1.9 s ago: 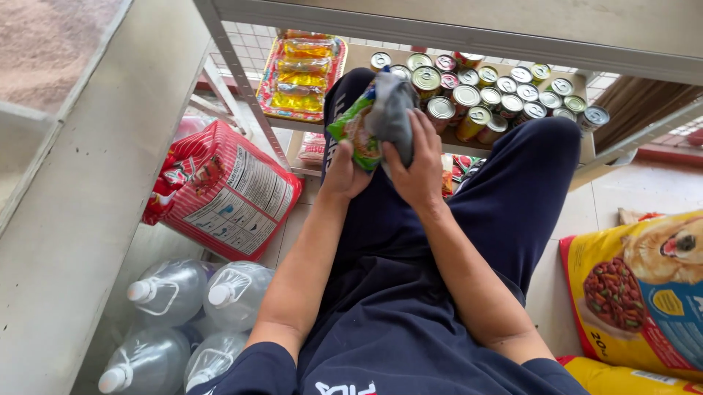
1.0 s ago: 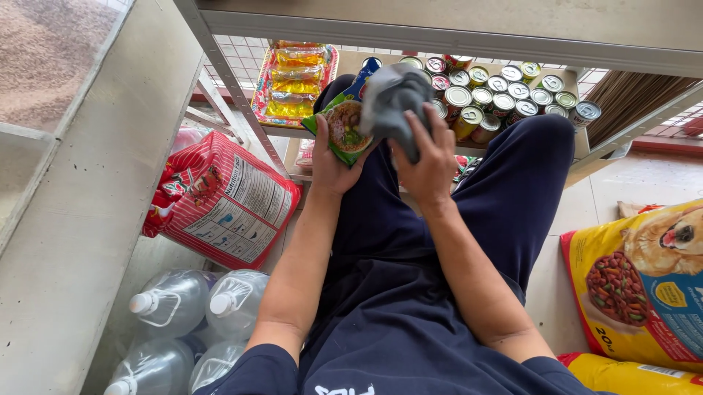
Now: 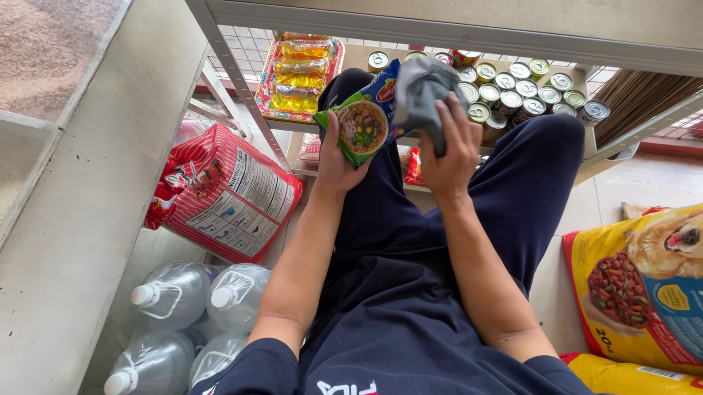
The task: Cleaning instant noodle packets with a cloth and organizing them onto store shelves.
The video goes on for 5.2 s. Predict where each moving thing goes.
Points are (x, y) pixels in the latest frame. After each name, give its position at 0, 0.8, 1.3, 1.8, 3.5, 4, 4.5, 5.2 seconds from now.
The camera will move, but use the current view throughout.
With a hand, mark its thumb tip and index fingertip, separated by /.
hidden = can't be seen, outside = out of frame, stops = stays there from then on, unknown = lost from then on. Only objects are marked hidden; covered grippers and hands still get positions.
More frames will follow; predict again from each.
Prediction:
gray cleaning cloth: (426, 97) (363, 132) (375, 115) (407, 100) (419, 121) (481, 92) (477, 126) (469, 128)
green and blue noodle packet: (365, 118) (385, 94) (341, 128) (363, 126) (381, 120) (408, 10) outside outside
left hand: (328, 112)/(364, 105) (334, 113)/(366, 100) (328, 113)/(363, 104) (329, 113)/(369, 106) (367, 127)/(369, 114) (372, 18)/(382, 14) unknown
right hand: (417, 139)/(427, 107) (379, 173)/(377, 139) (381, 162)/(385, 123) (400, 140)/(417, 109) (430, 155)/(415, 148) (473, 123)/(486, 96) (478, 138)/(475, 131) (472, 136)/(467, 131)

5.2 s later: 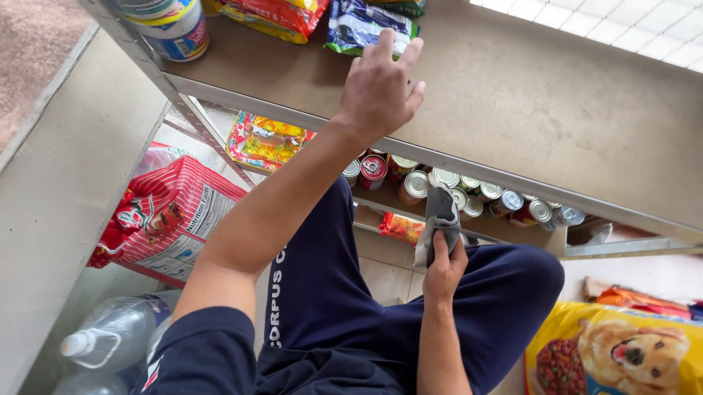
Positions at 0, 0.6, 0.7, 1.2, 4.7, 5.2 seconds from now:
gray cleaning cloth: (439, 222) (438, 209) (436, 207) (442, 225) hidden hidden
left hand: (415, 80)/(409, 31) (593, 292)/(643, 256) (605, 313)/(653, 275) (441, 145)/(463, 116) outside outside

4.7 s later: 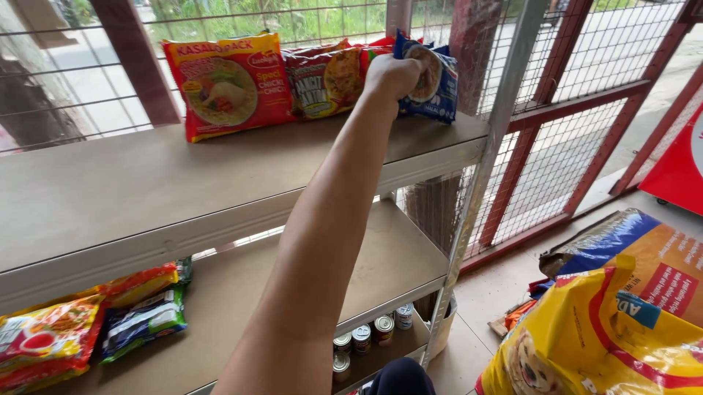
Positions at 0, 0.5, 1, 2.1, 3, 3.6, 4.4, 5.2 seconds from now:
blue beef noodle packet: (426, 79) (429, 76) (359, 121) outside outside outside outside outside
blue beef noodle packet: (444, 61) (450, 68) (375, 163) (358, 150) hidden hidden hidden hidden
left hand: (425, 59)/(416, 68) (422, 55)/(410, 59) (340, 90)/(340, 101) outside outside outside outside outside

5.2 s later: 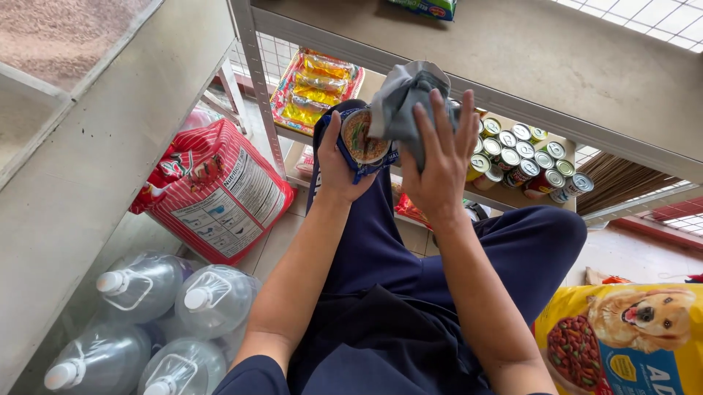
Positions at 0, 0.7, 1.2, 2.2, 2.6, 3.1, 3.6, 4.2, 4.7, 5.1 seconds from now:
gray cleaning cloth: (411, 105) (404, 111) (392, 115) (365, 132) (381, 128) (429, 104) (434, 103) (400, 142) (422, 119) (411, 117)
blue beef noodle packet: (366, 139) (371, 141) (366, 147) (402, 98) (406, 89) (391, 137) (395, 139) (441, 113) (394, 165) (386, 166)
left hand: (334, 112)/(372, 108) (340, 112)/(379, 107) (342, 111)/(381, 105) (345, 113)/(375, 101) (348, 112)/(373, 98) (358, 106)/(391, 103) (364, 108)/(403, 113) (375, 124)/(410, 116) (371, 117)/(410, 105) (365, 117)/(399, 104)
right hand: (402, 148)/(412, 110) (408, 155)/(412, 118) (402, 157)/(404, 120) (376, 165)/(372, 124) (381, 167)/(382, 120) (423, 141)/(440, 98) (421, 144)/(437, 104) (396, 182)/(402, 139) (413, 160)/(429, 116) (406, 162)/(419, 114)

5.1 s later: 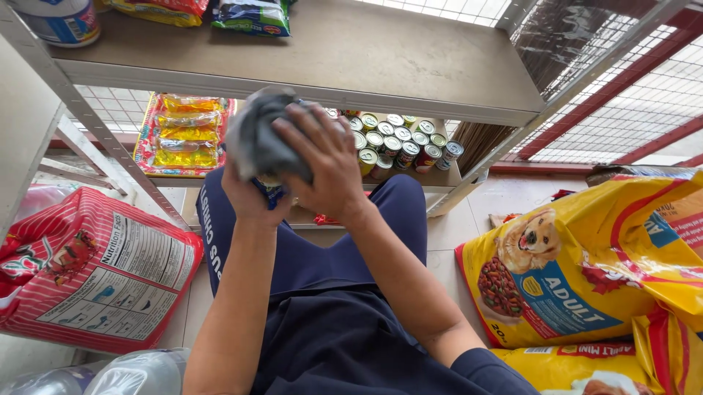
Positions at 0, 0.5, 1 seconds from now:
gray cleaning cloth: (267, 134) (282, 117) (268, 143)
blue beef noodle packet: (270, 187) (263, 164) (301, 103)
right hand: (280, 177)/(272, 129) (291, 157)/(294, 110) (287, 176)/(281, 127)

